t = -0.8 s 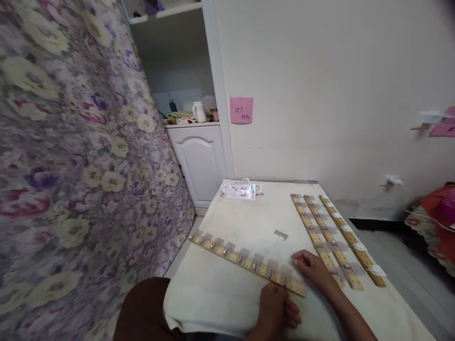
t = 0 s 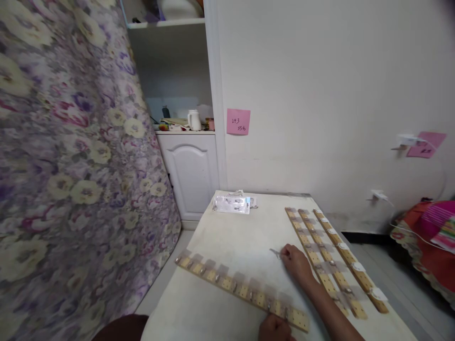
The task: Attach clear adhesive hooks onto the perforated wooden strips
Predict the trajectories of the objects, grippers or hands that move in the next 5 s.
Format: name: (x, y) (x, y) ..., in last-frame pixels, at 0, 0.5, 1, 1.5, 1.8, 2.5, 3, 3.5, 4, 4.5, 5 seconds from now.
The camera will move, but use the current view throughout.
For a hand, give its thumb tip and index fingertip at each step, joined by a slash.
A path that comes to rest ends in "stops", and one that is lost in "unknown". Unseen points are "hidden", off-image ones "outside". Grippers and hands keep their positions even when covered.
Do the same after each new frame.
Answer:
clear adhesive hook: (277, 253) (294, 275) (311, 309) (310, 308) (308, 308) (307, 310) stops
right hand: (285, 256)/(284, 258) (298, 271)/(300, 278) (313, 304)/(314, 312) (309, 299)/(306, 302) (312, 306)/(304, 301) (314, 317)/(304, 304) (316, 311)/(308, 308) (315, 303)/(310, 297) (310, 312)/(302, 296) (310, 311)/(306, 302) (308, 313)/(308, 303)

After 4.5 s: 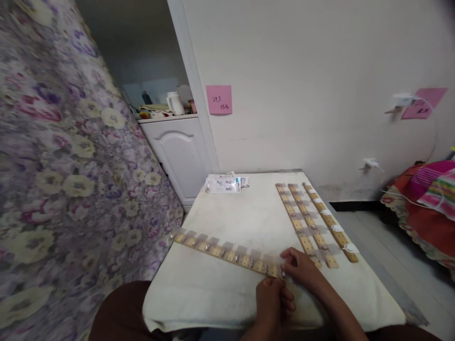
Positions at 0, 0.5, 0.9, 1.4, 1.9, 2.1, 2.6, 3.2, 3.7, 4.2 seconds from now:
perforated wooden strip with clear hooks: (228, 254) (229, 255) (229, 256) (229, 254) (229, 254) (228, 254) (225, 252) (220, 256) (220, 256) (207, 252)
left hand: (283, 281)/(284, 285) (282, 277)/(286, 285) (283, 278)/(286, 286) (282, 275)/(286, 284) (283, 273)/(286, 285) (282, 274)/(287, 286) (283, 278)/(285, 286) (265, 306)/(262, 308) (216, 291)/(217, 296) (190, 266)/(194, 266)
right hand: (285, 267)/(283, 260) (284, 269)/(285, 262) (284, 269)/(285, 261) (283, 268)/(286, 262) (284, 269)/(288, 264) (283, 269)/(287, 262) (283, 264)/(285, 261) (295, 272)/(292, 263) (293, 275)/(295, 267) (248, 264)/(249, 254)

